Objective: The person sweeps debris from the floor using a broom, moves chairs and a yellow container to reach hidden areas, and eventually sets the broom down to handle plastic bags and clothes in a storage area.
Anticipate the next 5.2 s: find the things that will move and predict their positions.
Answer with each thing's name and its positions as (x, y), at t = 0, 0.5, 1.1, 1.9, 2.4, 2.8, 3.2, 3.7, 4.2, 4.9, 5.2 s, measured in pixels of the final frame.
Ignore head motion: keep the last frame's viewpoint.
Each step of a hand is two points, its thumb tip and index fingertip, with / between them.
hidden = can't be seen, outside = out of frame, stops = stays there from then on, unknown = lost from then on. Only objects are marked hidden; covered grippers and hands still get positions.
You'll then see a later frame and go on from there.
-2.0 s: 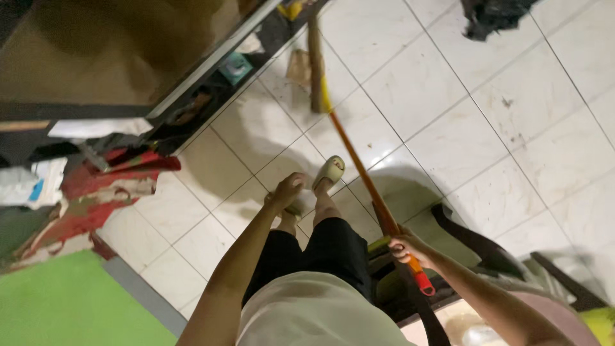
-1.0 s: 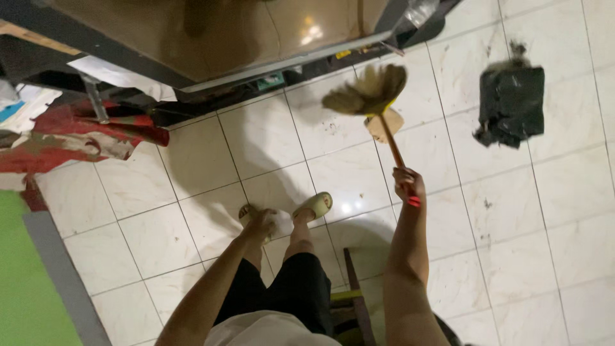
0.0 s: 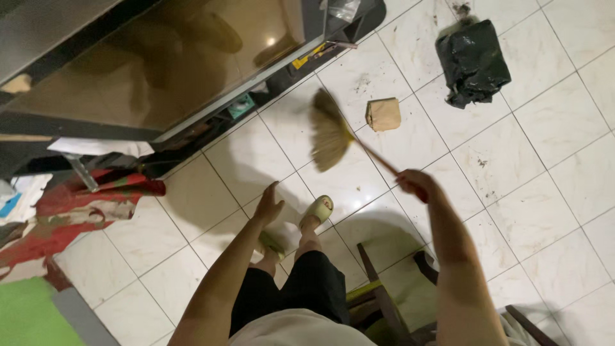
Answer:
orange-handled straw broom: (365, 147) (377, 142) (391, 172) (538, 252) (502, 224) (473, 76) (512, 26) (415, 253) (439, 116) (509, 269) (494, 171)
brown paper packet: (383, 114) (383, 114) (383, 114) (383, 114) (383, 114) (487, 60) outside outside stops
black plastic bag: (473, 62) (473, 62) (473, 62) (473, 62) (473, 62) (473, 62) outside hidden hidden outside outside
left hand: (285, 201)/(277, 179) (309, 186)/(306, 163) (305, 190)/(302, 173) (401, 156)/(407, 141) (424, 102)/(430, 87) (426, 69)/(418, 70) (411, 82)/(404, 76) (397, 153)/(400, 151) (382, 106)/(386, 96) (442, 124)/(449, 118) (448, 84)/(453, 78)
right hand: (399, 173)/(397, 178) (373, 217)/(361, 227) (432, 210)/(429, 211) (452, 284)/(449, 290) (475, 200)/(474, 203) (424, 76)/(424, 82) (468, 94)/(467, 96) (359, 270)/(363, 271) (408, 131)/(406, 137) (476, 256)/(467, 256) (453, 156)/(455, 161)

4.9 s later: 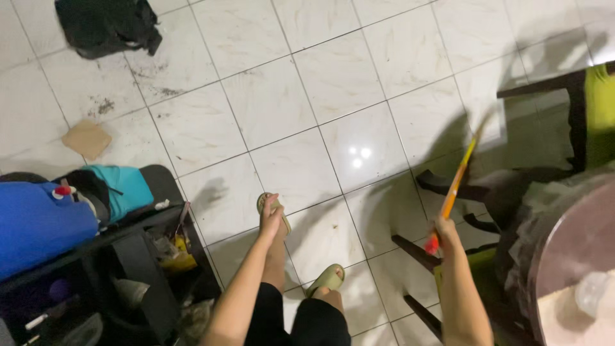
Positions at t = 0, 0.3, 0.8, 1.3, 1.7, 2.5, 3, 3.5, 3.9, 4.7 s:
orange-handled straw broom: (458, 178) (345, 147) (184, 82) (517, 74) (450, 68) outside outside outside outside outside
left hand: (281, 204)/(276, 191) (240, 189)/(235, 177) (213, 166)/(205, 157) (303, 115)/(299, 104) (349, 88)/(341, 81) (297, 41)/(282, 33) (226, 49)/(215, 47) (142, 45)/(138, 52) outside outside
right hand: (434, 209)/(432, 213) (319, 189)/(324, 187) (251, 154)/(251, 151) (492, 154)/(493, 159) (420, 102)/(422, 107) (499, 70)/(492, 69) outside/(377, 4) (161, 34)/(169, 43) outside outside

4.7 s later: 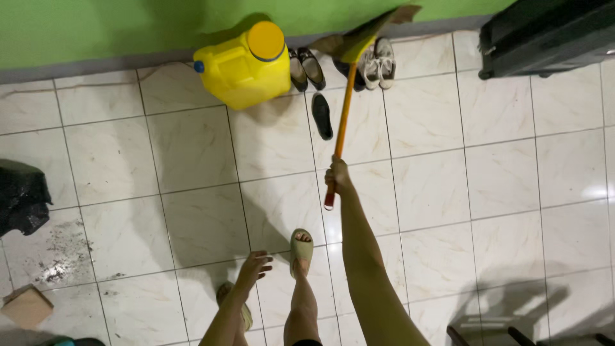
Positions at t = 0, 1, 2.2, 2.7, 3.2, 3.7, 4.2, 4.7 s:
orange-handled straw broom: (349, 91) (403, 174) (96, 229) (206, 224) outside (104, 143) (193, 127) (192, 147)
black flat shoe: (349, 74) (349, 102) stops
left hand: (268, 258)/(268, 252) (265, 267)/(262, 256) (121, 335)/(117, 328) (124, 326)/(121, 314) outside (84, 237)/(77, 227) (162, 114)/(163, 97) (235, 72)/(234, 58)
right hand: (334, 153)/(334, 165) (383, 221)/(387, 217) (136, 286)/(139, 271) (215, 277)/(221, 279) (67, 305)/(76, 301) (165, 231)/(177, 215) (207, 209)/(217, 202) (169, 227)/(179, 230)

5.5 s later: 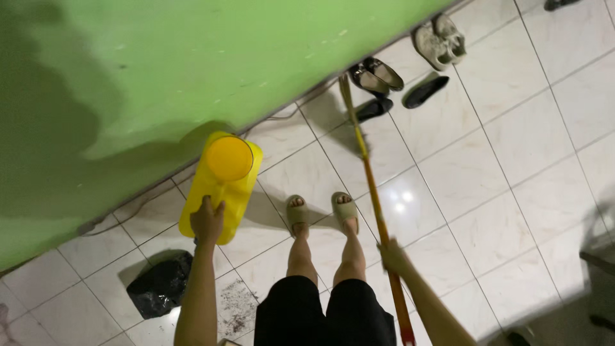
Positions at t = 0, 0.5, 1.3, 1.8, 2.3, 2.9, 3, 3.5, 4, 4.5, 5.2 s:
orange-handled straw broom: (371, 183) (265, 204) (397, 229) (407, 287) (456, 322) outside outside outside outside outside outside
yellow plastic jug: (221, 187) (220, 240) (274, 155) (355, 140) (397, 151) stops
black flat shoe: (372, 110) (296, 114) (271, 114) stops
left hand: (224, 200)/(211, 194) (215, 254)/(202, 253) (277, 169)/(272, 158) (360, 152)/(361, 136) (432, 232)/(444, 209) outside outside outside outside outside outside
right hand: (377, 243)/(388, 245) (271, 241)/(276, 234) (367, 301)/(376, 300) (363, 328)/(365, 333) outside outside outside outside outside outside outside

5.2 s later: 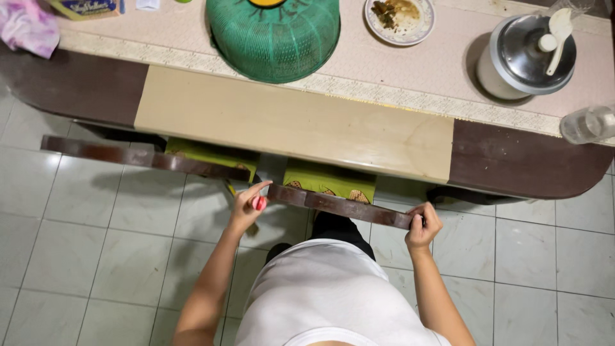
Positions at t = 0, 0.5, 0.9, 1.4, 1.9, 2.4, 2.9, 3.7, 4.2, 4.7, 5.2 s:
orange-handled straw broom: (242, 199) (277, 195) (304, 211) (439, 282) (608, 345) outside outside (571, 147) (554, 159) (546, 127) (546, 127)
dark wooden chair with green seat: (332, 195) (342, 179) (327, 157) (327, 157) (327, 157) hidden hidden hidden hidden hidden hidden
large whitish plastic bag: outside outside outside outside outside outside outside outside outside outside (593, 172)
left hand: (265, 198)/(271, 181) (286, 169)/(281, 153) (329, 225)/(323, 227) (479, 313)/(470, 305) outside outside outside (595, 139)/(592, 143) (576, 150)/(567, 149) (608, 147)/(603, 141) (576, 164)/(577, 155)
right hand: (417, 212)/(413, 213) (424, 163)/(424, 166) (424, 237)/(432, 234) outside outside outside outside (599, 167)/(600, 165) outside outside outside

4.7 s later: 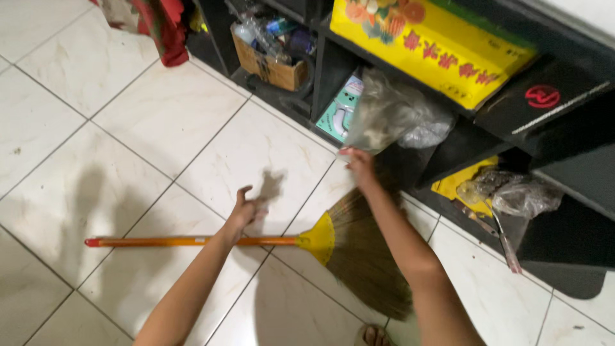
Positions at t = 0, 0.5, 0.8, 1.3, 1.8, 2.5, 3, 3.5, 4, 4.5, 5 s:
large whitish plastic bag: (382, 113) (311, 228) (293, 227) (288, 229) (286, 225) (288, 225) (287, 238) (284, 236) (268, 281) stops
clear plastic bag with pink item: (428, 125) (428, 125) (428, 125) (422, 119) (421, 118) (391, 152) (393, 154) (393, 154) (316, 126) (249, 218) (242, 209)
left hand: (263, 200)/(251, 188) (285, 236)/(274, 211) (232, 225)/(226, 217) (218, 230)/(202, 218) (223, 231)/(209, 218) (229, 221)/(210, 206) (220, 235)/(202, 216) (226, 237)/(208, 218) (233, 202)/(223, 188) (208, 217)/(209, 212) (270, 235)/(260, 211)
right hand: (349, 148)/(342, 151) (312, 208)/(308, 206) (392, 142)/(394, 140) (398, 151)/(406, 140) (399, 153)/(408, 141) (362, 214)/(362, 213) (378, 199)/(380, 191) (361, 175)/(365, 160) (339, 119)/(328, 116) (318, 257)/(315, 252) (285, 230)/(283, 211)

